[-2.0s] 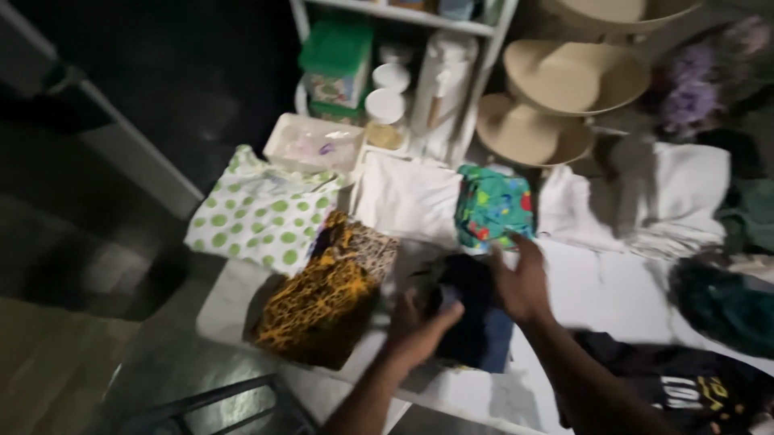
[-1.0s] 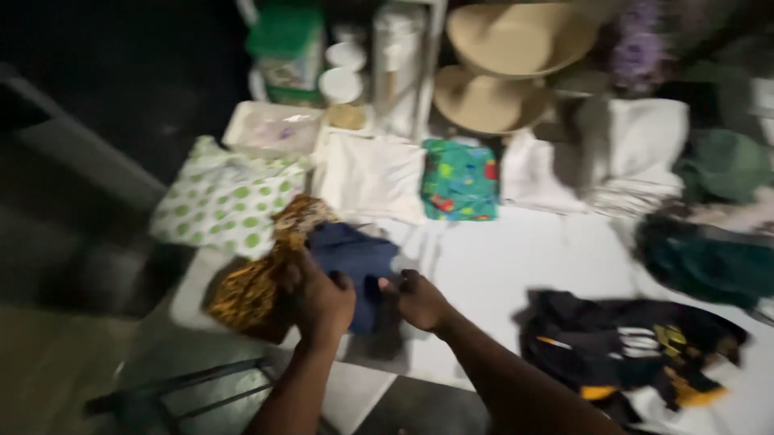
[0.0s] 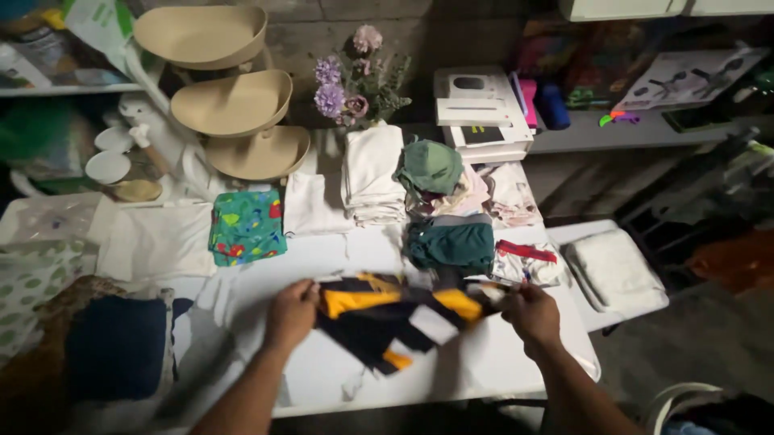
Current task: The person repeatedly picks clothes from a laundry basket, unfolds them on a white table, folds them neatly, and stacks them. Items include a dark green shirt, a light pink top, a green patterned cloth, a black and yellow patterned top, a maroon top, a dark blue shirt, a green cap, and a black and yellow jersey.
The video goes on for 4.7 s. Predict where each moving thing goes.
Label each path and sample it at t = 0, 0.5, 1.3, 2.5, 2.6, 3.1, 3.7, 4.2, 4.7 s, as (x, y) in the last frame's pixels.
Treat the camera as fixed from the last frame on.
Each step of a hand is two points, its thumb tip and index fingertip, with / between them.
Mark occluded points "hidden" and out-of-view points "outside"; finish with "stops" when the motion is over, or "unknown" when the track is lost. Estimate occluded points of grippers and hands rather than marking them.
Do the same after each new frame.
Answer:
black and yellow jersey: (405, 317) (367, 304) (365, 312) (365, 312) (365, 312) (382, 298) (365, 295) (318, 253) (328, 263)
left hand: (318, 288)/(320, 288) (253, 346)/(257, 335) outside outside/(112, 415) (202, 415)/(207, 396) (325, 328)/(325, 316) (309, 233)/(306, 220) (246, 168)/(247, 158) (207, 152)/(189, 151)
right hand: (510, 295)/(504, 298) (403, 305)/(405, 284) outside/(145, 413) (191, 404)/(196, 377) (248, 380)/(253, 357) (412, 383)/(400, 347) (416, 294)/(405, 289) (399, 204)/(405, 198) (394, 222)/(384, 188)

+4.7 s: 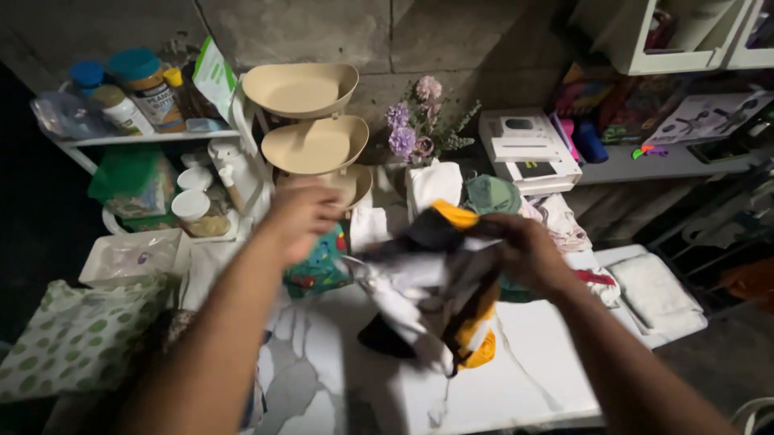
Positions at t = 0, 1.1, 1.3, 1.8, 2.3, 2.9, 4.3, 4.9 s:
black and yellow jersey: (433, 284) (475, 290) (464, 302) (470, 265) (442, 186) (422, 222) (405, 352) (416, 344)
left hand: (347, 187)/(332, 186) (174, 186)/(170, 177) (251, 236)/(251, 221) (281, 212)/(292, 215) (119, 76)/(191, 79) (94, 159)/(82, 146) (337, 407)/(325, 373) (341, 395)/(332, 395)
right hand: (489, 246)/(478, 216) (673, 233)/(663, 228) (646, 265)/(627, 254) (705, 217)/(701, 225) unknown

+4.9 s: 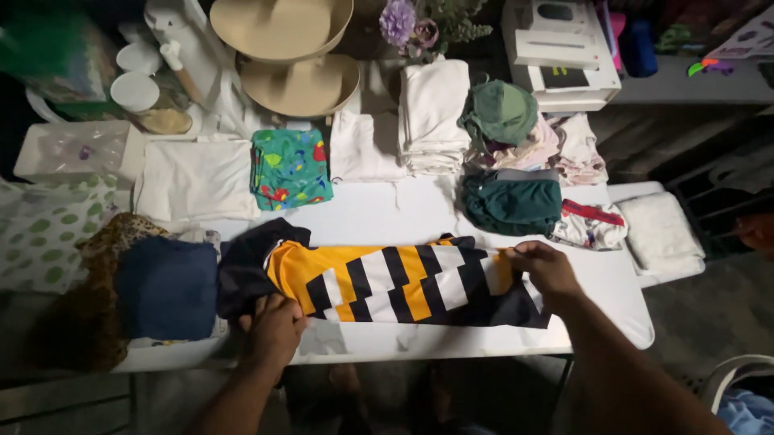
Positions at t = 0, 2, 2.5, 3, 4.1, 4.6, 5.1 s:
black and yellow jersey: (387, 282) (392, 240) (387, 260) (384, 196) (391, 205) (392, 218) (401, 238)
left hand: (308, 322)/(299, 322) (37, 233)/(59, 185) (148, 169)/(157, 164) (218, 112)/(221, 113) (248, 245)/(257, 250) (255, 290)/(254, 294) (276, 378)/(283, 345)

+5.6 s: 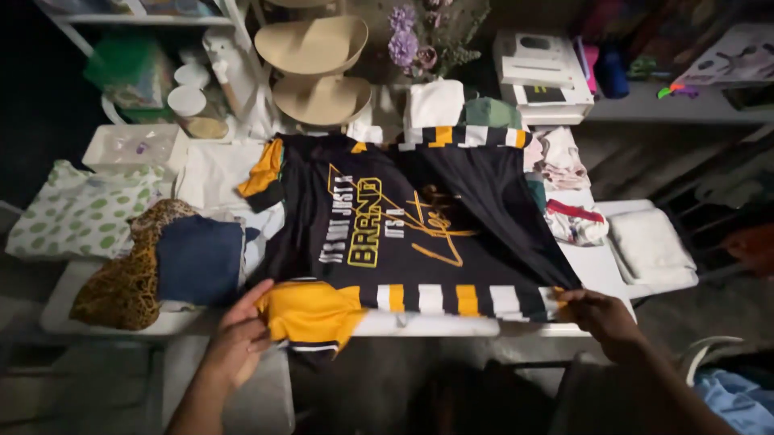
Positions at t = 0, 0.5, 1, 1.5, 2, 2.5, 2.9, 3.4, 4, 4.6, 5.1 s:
black and yellow jersey: (411, 227) (407, 241) (405, 251) (409, 234) (403, 233) (397, 226) (409, 189) (395, 167) (390, 156) (410, 162) (401, 257)
left hand: (269, 325)/(272, 284) (266, 323)/(275, 282) (285, 393)/(288, 346) (269, 253)/(265, 270) (286, 280)/(273, 275) (286, 253)/(284, 254) (263, 177)/(263, 166) (229, 145)/(237, 145) (196, 118)/(206, 111) (184, 181)/(195, 175) (237, 323)/(250, 322)
right hand: (570, 300)/(563, 297) (583, 311)/(570, 291) (580, 343)/(563, 328) (572, 267)/(563, 256) (524, 230)/(531, 230) (539, 225)/(532, 226) (551, 188)/(542, 186) (574, 158)/(569, 158) (599, 123)/(594, 128) (645, 175)/(613, 169) (556, 303)/(551, 308)

